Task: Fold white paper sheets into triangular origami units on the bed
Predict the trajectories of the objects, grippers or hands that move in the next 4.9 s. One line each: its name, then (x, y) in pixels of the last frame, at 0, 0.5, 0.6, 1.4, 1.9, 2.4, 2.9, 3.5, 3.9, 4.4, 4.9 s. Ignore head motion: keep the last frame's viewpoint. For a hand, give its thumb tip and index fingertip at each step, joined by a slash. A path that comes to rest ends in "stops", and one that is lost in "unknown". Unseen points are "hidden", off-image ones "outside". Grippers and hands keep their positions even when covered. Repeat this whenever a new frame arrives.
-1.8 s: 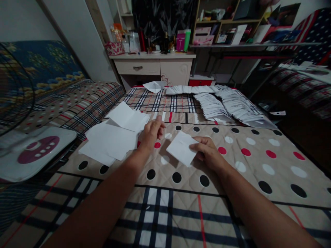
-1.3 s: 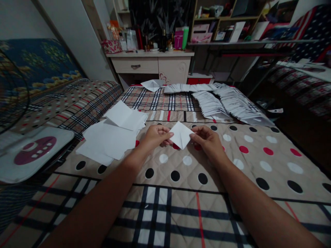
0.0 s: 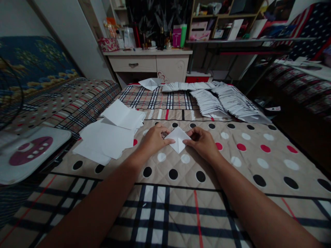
folded white origami paper: (178, 139) (177, 141) (177, 142) (177, 140) (178, 141) (178, 141) (176, 141) (179, 139) (178, 138) (178, 135) (183, 132)
left hand: (174, 141)/(171, 135) (178, 143)/(174, 139) (177, 142)/(174, 139) (167, 142)/(175, 147) (169, 143)/(175, 148) (169, 144)/(174, 148) (174, 145)/(172, 138) (176, 142)/(169, 139) (175, 139)/(167, 137) (167, 128)/(170, 128) (179, 143)/(176, 141)
right hand: (184, 140)/(188, 137) (181, 141)/(183, 140) (183, 141)/(183, 141) (188, 142)/(182, 147) (191, 144)/(183, 146) (190, 144)/(183, 147) (182, 143)/(184, 145) (181, 143)/(186, 142) (183, 140)/(188, 142) (186, 136)/(188, 139) (186, 134)/(191, 137)

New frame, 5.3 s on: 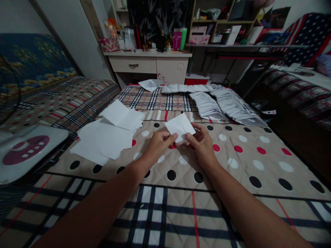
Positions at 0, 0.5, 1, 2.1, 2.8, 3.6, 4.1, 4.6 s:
folded white origami paper: (180, 127) (177, 139) (176, 142) (177, 147) (176, 148) (177, 140) (177, 143) (178, 137)
left hand: (179, 134)/(178, 142) (174, 138)/(172, 133) (174, 140)/(172, 136) (169, 142)/(171, 147) (169, 145)/(171, 149) (178, 141)/(171, 141) (175, 137)/(175, 138) (176, 134)/(173, 131)
right hand: (186, 133)/(190, 125) (181, 140)/(183, 133) (183, 139)/(182, 137) (188, 146)/(181, 149) (182, 148)/(181, 150) (179, 140)/(182, 140) (183, 138)/(183, 145) (184, 135)/(180, 135)

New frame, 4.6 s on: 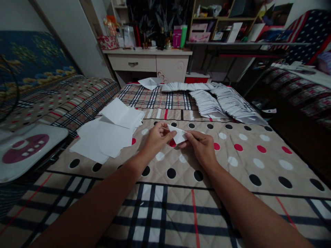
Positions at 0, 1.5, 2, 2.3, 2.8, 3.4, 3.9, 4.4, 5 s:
folded white origami paper: (178, 135) (188, 150) (178, 133) (179, 136) (184, 137) (181, 135) (177, 134) (174, 138) (179, 138)
left hand: (176, 132)/(173, 129) (184, 146)/(178, 154) (174, 131)/(171, 141) (173, 132)/(172, 140) (175, 141)/(178, 124) (185, 146)/(176, 141) (181, 138)/(171, 134) (180, 136)/(177, 132) (177, 130)/(179, 135)
right hand: (184, 133)/(180, 134) (188, 131)/(194, 146) (185, 132)/(185, 143) (183, 135)/(183, 142) (181, 139)/(185, 137) (183, 136)/(186, 143) (181, 135)/(181, 142) (180, 136)/(180, 140) (186, 134)/(186, 138)

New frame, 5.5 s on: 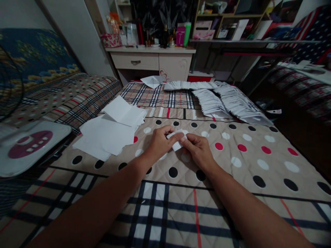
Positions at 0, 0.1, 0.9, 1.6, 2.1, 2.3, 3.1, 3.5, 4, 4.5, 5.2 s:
folded white origami paper: (177, 139) (177, 139) (174, 135) (180, 135) (178, 137) (177, 138) (179, 137) (180, 139) (178, 135) (178, 133) (181, 134)
left hand: (183, 134)/(175, 140) (184, 134)/(172, 142) (161, 117)/(160, 133) (177, 130)/(171, 139) (180, 131)/(181, 131) (180, 135)/(182, 136) (172, 134)/(174, 134) (178, 137)/(180, 137) (167, 132)/(170, 131) (169, 132)/(168, 133) (175, 138)/(181, 130)
right hand: (179, 138)/(185, 150) (180, 137)/(184, 149) (176, 138)/(179, 150) (179, 136)/(180, 144) (184, 134)/(181, 136) (183, 136)/(182, 137) (190, 136)/(189, 138) (185, 138)/(186, 139) (192, 135)/(192, 134) (192, 133)/(189, 136) (185, 140)/(183, 129)

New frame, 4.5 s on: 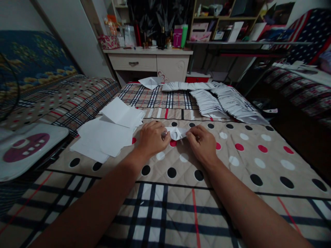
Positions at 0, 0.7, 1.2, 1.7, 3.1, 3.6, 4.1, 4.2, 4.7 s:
left hand: (167, 133)/(167, 134) (174, 139)/(179, 130) (174, 140)/(179, 128) (173, 139)/(176, 138) (177, 140)/(176, 142) (173, 142)/(175, 127) (176, 138)/(175, 133) (177, 138)/(175, 133) (171, 129)/(170, 124)
right hand: (190, 133)/(187, 136) (183, 141)/(181, 129) (181, 139)/(179, 130) (182, 140)/(179, 137) (178, 141)/(182, 141) (179, 141)/(177, 141) (180, 138)/(186, 136) (180, 138)/(187, 131) (185, 135)/(192, 128)

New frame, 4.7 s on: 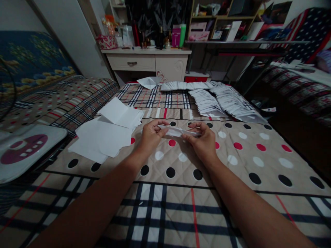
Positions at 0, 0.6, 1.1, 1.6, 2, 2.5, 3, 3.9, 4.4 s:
folded white origami paper: (177, 132) (178, 131) (179, 131) (178, 131) (173, 134) (175, 133) (177, 131) (213, 124) (219, 115)
left hand: (169, 129)/(169, 124) (171, 125)/(171, 124) (178, 132)/(175, 133) (173, 127)/(174, 138) (159, 119)/(164, 132) (166, 122)/(170, 124) (170, 128)/(171, 121) (176, 134)/(177, 122) (176, 137)/(180, 125)
right hand: (183, 135)/(190, 127) (183, 134)/(190, 128) (179, 134)/(181, 131) (192, 125)/(185, 143) (181, 132)/(181, 144) (183, 131)/(179, 128) (186, 130)/(184, 127) (222, 119)/(215, 115) (221, 116)/(222, 115)

